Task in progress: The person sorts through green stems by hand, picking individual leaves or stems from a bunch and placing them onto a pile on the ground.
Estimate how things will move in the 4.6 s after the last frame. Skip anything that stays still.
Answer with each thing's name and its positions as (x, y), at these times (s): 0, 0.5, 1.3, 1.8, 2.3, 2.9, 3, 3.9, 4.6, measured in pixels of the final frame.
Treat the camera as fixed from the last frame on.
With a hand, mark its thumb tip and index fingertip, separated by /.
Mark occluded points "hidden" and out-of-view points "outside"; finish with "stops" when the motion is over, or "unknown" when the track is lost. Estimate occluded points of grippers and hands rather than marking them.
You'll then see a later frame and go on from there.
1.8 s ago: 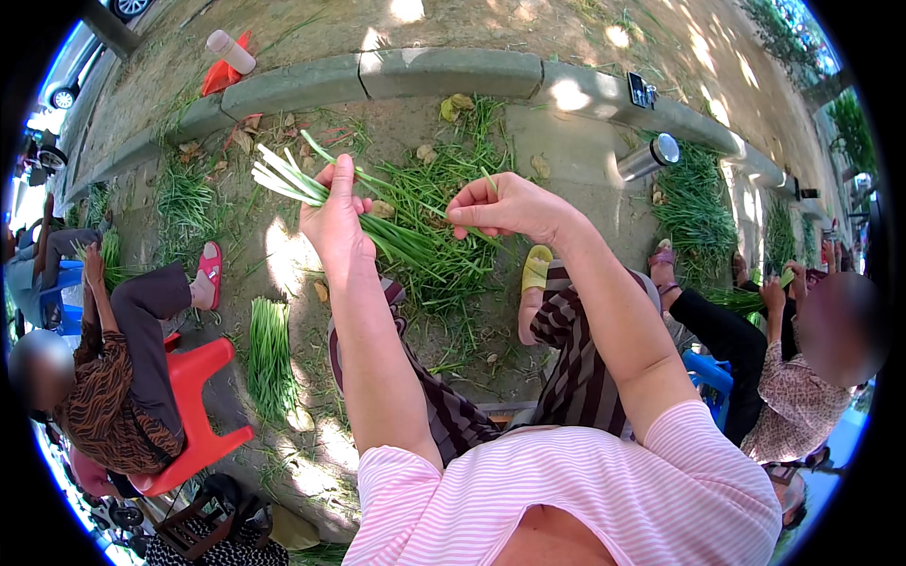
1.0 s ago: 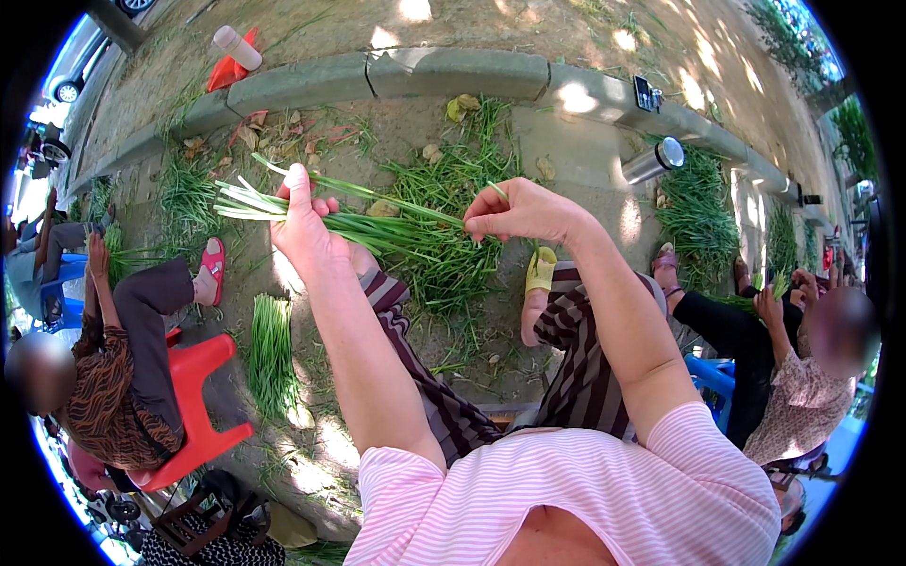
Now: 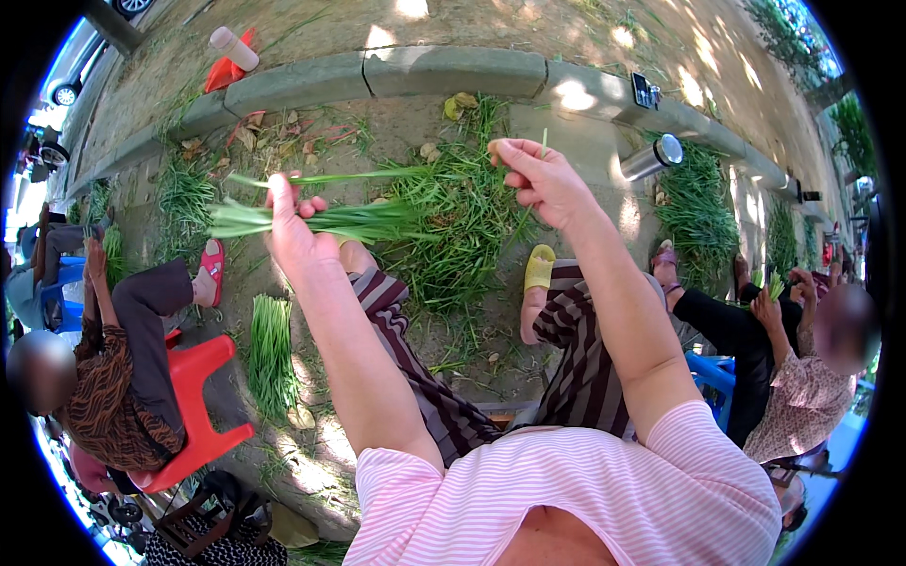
bunch of green chive stems: (319, 222) (452, 211) (456, 222) (462, 223) (458, 221) (453, 219) (448, 217) (362, 219) (430, 218)
small bunch of long green chives: (541, 167) (508, 188) (513, 184) (524, 201) (525, 199) (524, 200) (525, 198) (582, 166) (573, 163)
left hand: (275, 174)/(283, 178) (491, 186)/(485, 183) (490, 192)/(488, 181) (497, 205)/(502, 199) (481, 181)/(497, 192) (473, 180)/(482, 178) (466, 172)/(475, 173) (363, 162)/(365, 162) (467, 196)/(468, 193)
right hand: (503, 143)/(496, 153) (508, 131)/(469, 157) (521, 119)/(489, 137) (481, 153)/(476, 162) (483, 151)/(484, 153) (484, 146)/(487, 153) (487, 143)/(490, 149) (610, 96)/(597, 100) (600, 96)/(587, 98)

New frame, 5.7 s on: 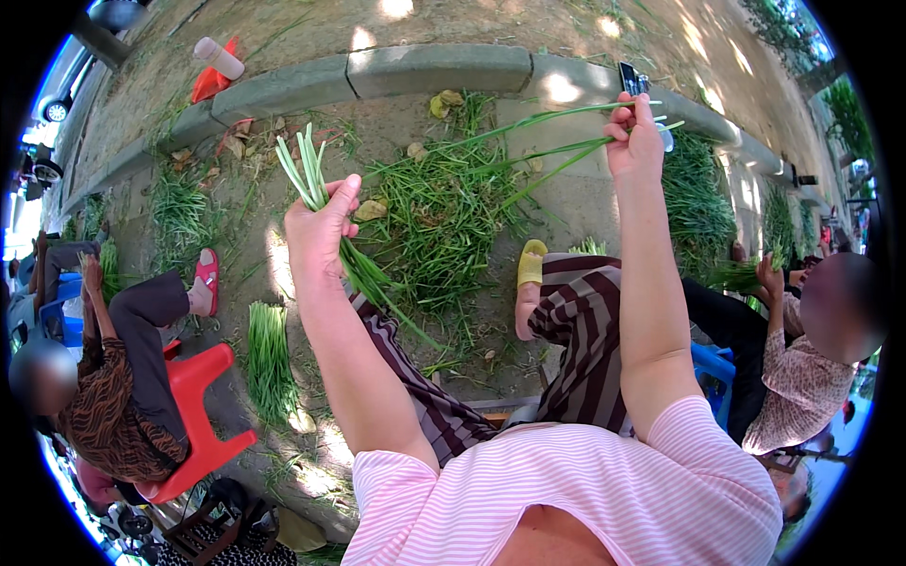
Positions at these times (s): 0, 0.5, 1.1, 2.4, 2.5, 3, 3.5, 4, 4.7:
bunch of green chive stems: (340, 238) (338, 231) (384, 224) (426, 218) (424, 218) (368, 219) (394, 220) (418, 217) (391, 229)
small bunch of long green chives: (580, 147) (577, 146) (523, 154) (498, 199) (497, 199) (537, 173) (543, 169) (533, 173) (563, 159)
left hand: (354, 177)/(349, 186) (336, 170)/(340, 174) (407, 178)/(410, 169) (445, 180)/(457, 185) (442, 180)/(454, 184) (367, 168)/(376, 171) (426, 180)/(420, 172) (458, 187)/(455, 181) (417, 183)/(425, 182)
right hand: (644, 95)/(626, 96) (645, 98)/(632, 99) (517, 102)/(499, 120) (460, 153)/(456, 161) (462, 152)/(456, 159) (544, 99)/(536, 104) (559, 92)/(553, 99) (536, 97)/(533, 108) (597, 85)/(590, 91)

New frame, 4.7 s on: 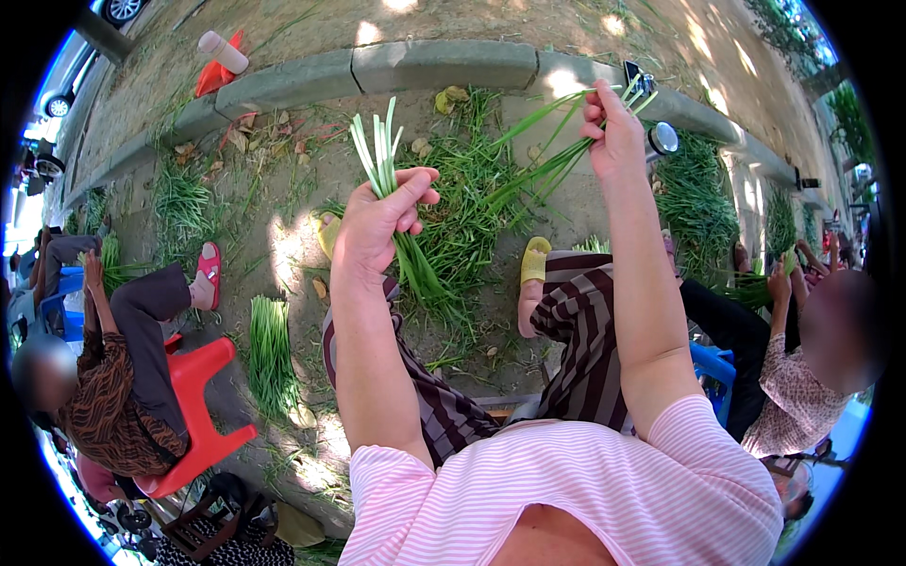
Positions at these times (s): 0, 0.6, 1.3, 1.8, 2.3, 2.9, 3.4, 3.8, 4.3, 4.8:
bunch of green chive stems: (396, 224) (388, 212) (372, 207) (362, 215) (358, 215) (362, 213) (424, 217) (445, 227) (387, 213) (344, 215)
small bunch of long green chives: (569, 156) (578, 146) (577, 146) (575, 145) (568, 144) (558, 152) (492, 174) (493, 186) (529, 174) (564, 156)
left hand: (424, 178)/(431, 177) (423, 200)/(415, 200) (401, 187)/(396, 190) (383, 167)/(378, 169) (361, 158)/(358, 165) (368, 159)/(372, 152) (450, 180)/(464, 185) (472, 186)/(487, 200) (393, 159)/(409, 164) (353, 164)/(355, 162)
right hand: (603, 82)/(596, 88) (610, 87)/(600, 84) (613, 88)/(603, 83) (615, 88)/(605, 84) (608, 89)/(598, 85) (573, 86)/(557, 87) (484, 118)/(463, 134) (462, 140)/(458, 148) (529, 95)/(514, 102) (598, 81)/(579, 82)

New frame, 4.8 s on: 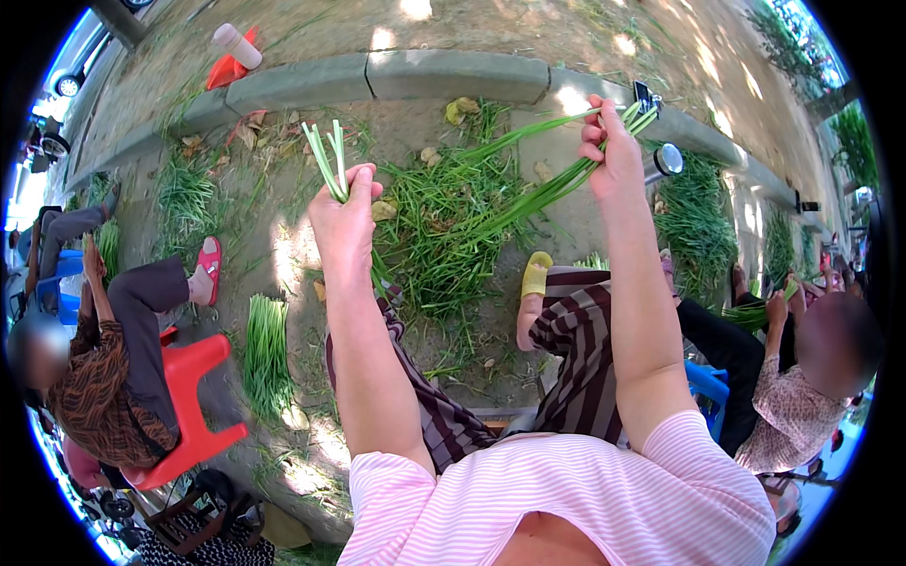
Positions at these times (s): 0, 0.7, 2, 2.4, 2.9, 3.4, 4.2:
bunch of green chive stems: (354, 219) (365, 214) (453, 417) (397, 513) (293, 440) (314, 403) (342, 416)
small bunch of long green chives: (573, 174) (576, 171) (728, 398) (729, 461) (667, 364) (651, 359) (647, 360)
left hand: (366, 169)/(368, 168) (384, 172)/(384, 172) (430, 379)/(448, 359) (385, 494)/(396, 468) (312, 426)/(300, 413) (325, 395)/(316, 387) (365, 413)/(355, 400)
right hand: (610, 101)/(592, 101) (615, 103)/(595, 101) (832, 320)/(819, 289) (753, 440)/(731, 419) (647, 341)/(635, 334) (651, 307)/(638, 306) (653, 306)/(640, 307)

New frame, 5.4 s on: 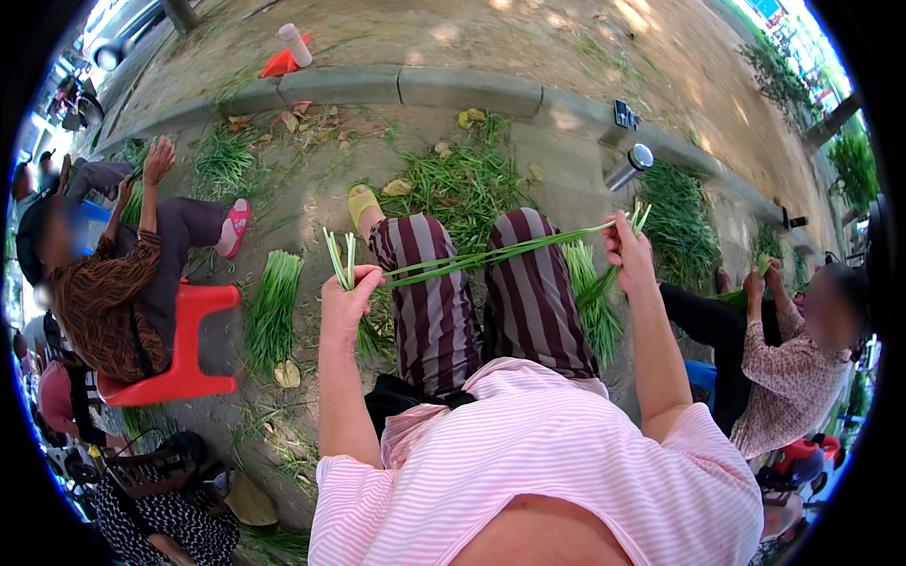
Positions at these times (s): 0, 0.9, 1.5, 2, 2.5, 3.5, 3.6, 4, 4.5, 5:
bunch of green chive stems: (351, 290) (366, 279) (446, 266) (362, 272) (371, 268) (441, 246) (449, 250) (448, 272) (453, 274) (455, 268)
small bunch of long green chives: (613, 269) (610, 245) (522, 261) (564, 243) (584, 267) stops
left hand: (377, 273)/(376, 271) (391, 253)/(400, 244) (479, 251)/(492, 260) (361, 218)/(384, 225) (392, 234)/(403, 238) (466, 248)/(462, 246) (473, 251)/(468, 249) (493, 259)/(485, 255) (513, 247)/(503, 241) (508, 234)/(498, 238)
right hand: (621, 213)/(610, 221) (634, 181)/(610, 203) (473, 219)/(471, 237) (571, 162)/(557, 169) (604, 196)/(591, 200) (612, 201)/(601, 206) stops

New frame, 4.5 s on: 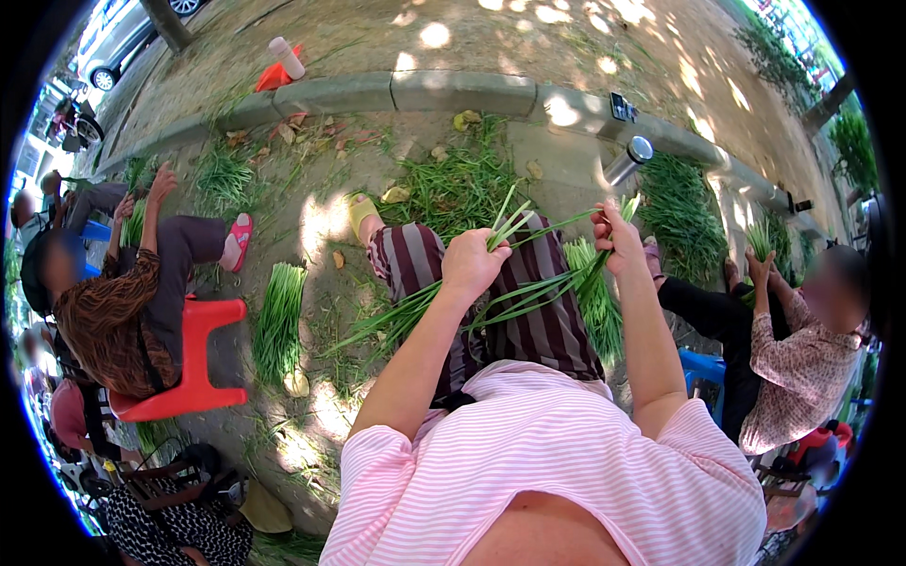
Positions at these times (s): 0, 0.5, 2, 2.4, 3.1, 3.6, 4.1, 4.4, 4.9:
bunch of green chive stems: (450, 280) (451, 275) (380, 239) (437, 255) (444, 252) (340, 253) (339, 262) (387, 270) (445, 294)
small bunch of long green chives: (585, 270) (590, 270) (729, 171) (532, 239) (527, 244) (568, 240) (576, 240) stops
left hand: (509, 251)/(500, 245) (502, 238)/(494, 242) (412, 214)/(411, 207) (469, 242)/(475, 231) (460, 229)/(472, 233) (357, 229)/(363, 226) (356, 242)/(359, 239) (412, 251)/(413, 251) (495, 267)/(485, 257)
right hand: (609, 202)/(599, 206) (610, 203)/(599, 207) (716, 137)/(700, 145) (493, 209)/(495, 226) (482, 213)/(485, 216) (552, 174)/(548, 181) (571, 177)/(562, 180) (575, 181)/(567, 181) (575, 184)/(568, 185)

